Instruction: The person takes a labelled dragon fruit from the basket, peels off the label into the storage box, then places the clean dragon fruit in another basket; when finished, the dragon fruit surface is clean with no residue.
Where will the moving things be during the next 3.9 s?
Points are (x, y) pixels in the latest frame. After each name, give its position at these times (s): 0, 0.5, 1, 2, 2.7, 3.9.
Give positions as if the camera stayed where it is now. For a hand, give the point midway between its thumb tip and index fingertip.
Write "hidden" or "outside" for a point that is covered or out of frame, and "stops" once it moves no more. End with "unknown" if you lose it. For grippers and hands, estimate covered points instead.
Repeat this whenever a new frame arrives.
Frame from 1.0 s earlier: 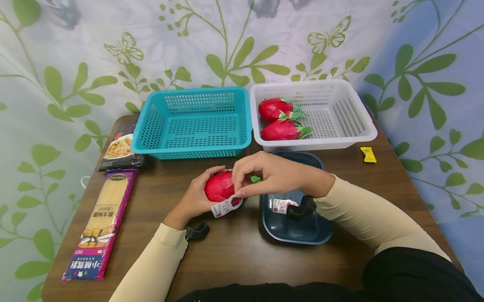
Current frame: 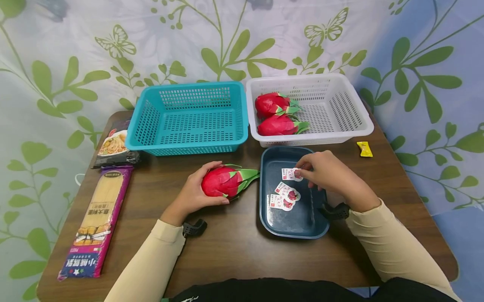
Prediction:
red dragon fruit: (224, 181) (224, 182) (224, 183) (208, 176) (281, 119) (334, 117)
left hand: (227, 181) (227, 182) (225, 183) (210, 176) (284, 118) (334, 116)
right hand: (300, 173) (333, 140) (336, 130) stops

